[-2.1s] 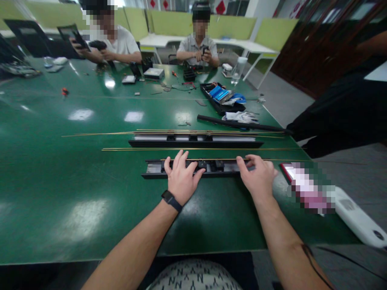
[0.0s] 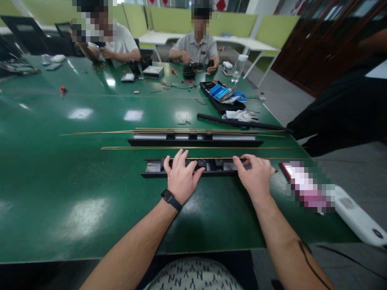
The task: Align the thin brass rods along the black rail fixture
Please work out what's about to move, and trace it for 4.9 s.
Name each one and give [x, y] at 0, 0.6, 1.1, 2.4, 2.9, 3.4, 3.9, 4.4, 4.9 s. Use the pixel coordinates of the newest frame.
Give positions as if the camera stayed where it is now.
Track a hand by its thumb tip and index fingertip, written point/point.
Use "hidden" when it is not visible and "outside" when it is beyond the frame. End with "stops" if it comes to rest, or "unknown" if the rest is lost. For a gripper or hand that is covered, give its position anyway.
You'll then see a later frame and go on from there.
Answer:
thin brass rod: [231, 159] [234, 158] [236, 158] [242, 158] [242, 158] [245, 158] [245, 157] [248, 158] [249, 158]

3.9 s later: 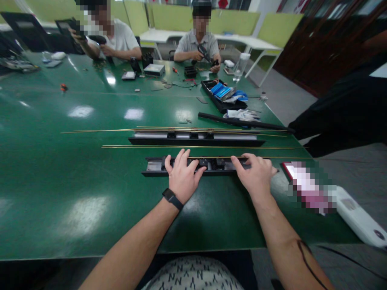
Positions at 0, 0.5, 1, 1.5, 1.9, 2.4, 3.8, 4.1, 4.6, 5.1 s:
thin brass rod: [247, 157] [249, 157] [250, 157] [252, 157] [254, 158] [256, 157] [259, 157] [260, 157] stops
right hand: [234, 158]/[242, 158] [237, 157]/[245, 160] [235, 158]/[243, 159] [235, 158]/[242, 160] [236, 158]/[244, 160] [237, 158]/[247, 154] [237, 158]/[245, 160] [240, 158]/[247, 159] [242, 158]/[249, 161] [237, 158]/[245, 159]

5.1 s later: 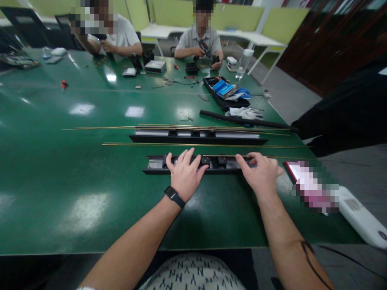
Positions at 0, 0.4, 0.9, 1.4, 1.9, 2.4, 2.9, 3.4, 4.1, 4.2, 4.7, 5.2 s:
thin brass rod: [265, 156] [266, 156] [269, 156] [272, 157] [278, 157] [286, 158] [283, 154] [238, 146] [202, 146] [202, 147] [202, 150] [202, 150]
left hand: [206, 165]/[202, 158] [206, 165]/[202, 158] [205, 165]/[202, 159] [205, 165]/[201, 158] [204, 165]/[201, 158] [205, 165]/[201, 158] [204, 165]/[202, 159] [204, 165]/[202, 158] [200, 164]/[200, 152] [200, 164]/[201, 152] [204, 165]/[201, 154] [196, 166]/[197, 154]
right hand: [239, 157]/[247, 158] [239, 156]/[249, 159] [242, 157]/[251, 159] [247, 155]/[254, 159] [250, 156]/[259, 160] [256, 156]/[265, 161] [258, 148]/[267, 156] [200, 138]/[214, 146] [151, 141]/[163, 146] [153, 140]/[159, 144] [199, 156]/[203, 146] [206, 173]/[206, 155]

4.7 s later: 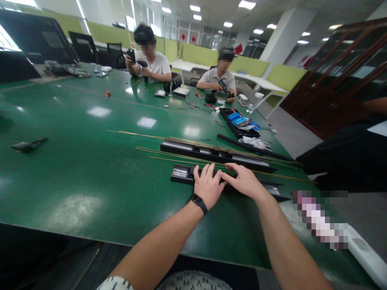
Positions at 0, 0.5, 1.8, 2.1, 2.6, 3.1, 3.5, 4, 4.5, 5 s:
short black rail with four blocks: [224, 181] [238, 184] [236, 178] [233, 173] [233, 172] [233, 165] [229, 158] stops
long black rail with two blocks: [215, 157] [215, 157] [217, 157] [215, 156] [211, 147] [215, 147] [210, 168] [205, 179] [205, 180] [207, 181]
bundle of long brass rods: [206, 146] [206, 146] [208, 147] [207, 147] [202, 138] [205, 136] [200, 158] [195, 170] [196, 172] [199, 171]
left hand: [224, 181]/[222, 171] [218, 181]/[220, 170] [213, 159]/[213, 145] [211, 161]/[209, 150] [208, 151]/[205, 140] [205, 151]/[202, 137] [200, 173]/[200, 155] [195, 186]/[196, 169] [197, 187]/[197, 170] [202, 186]/[202, 172]
right hand: [221, 173]/[223, 165] [223, 190]/[224, 173] [220, 183]/[221, 168] [218, 180]/[220, 165] [217, 178]/[219, 163] [216, 168]/[229, 155] [228, 160]/[232, 154] [233, 165]/[235, 157] [246, 178]/[253, 166] [277, 201]/[274, 203]

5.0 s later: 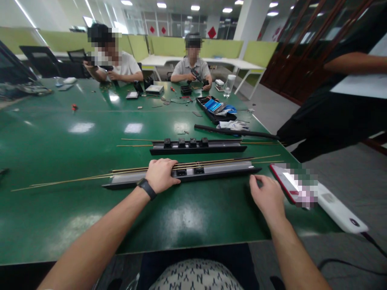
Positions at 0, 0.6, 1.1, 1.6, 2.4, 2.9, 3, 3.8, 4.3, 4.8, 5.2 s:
long black rail with two blocks: [186, 174] [196, 173] [198, 172] [197, 171] [201, 171] stops
bundle of long brass rods: [174, 167] [184, 167] [186, 166] [186, 165] [190, 165] [189, 165] [190, 164] [187, 165] stops
left hand: [179, 180]/[178, 167] [191, 179]/[189, 166] [196, 175]/[191, 160] [193, 175]/[186, 161] [194, 175]/[188, 161] [198, 173]/[193, 161] [199, 173]/[195, 160] [197, 174]/[193, 160] stops
right hand: [252, 177]/[251, 179] [229, 170]/[230, 164] [236, 165]/[236, 164] unknown

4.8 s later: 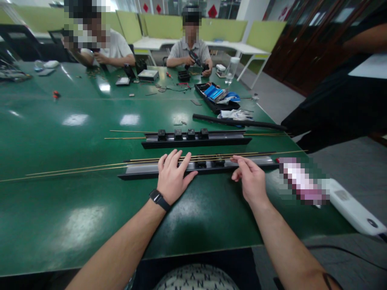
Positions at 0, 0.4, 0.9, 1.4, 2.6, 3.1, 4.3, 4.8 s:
right hand: [239, 159]/[233, 157] [239, 160]/[234, 156] [237, 161]/[232, 157] [236, 161]/[230, 157] [231, 155]/[227, 161] [229, 155]/[228, 162] [236, 153]/[234, 161] [233, 154]/[231, 161]

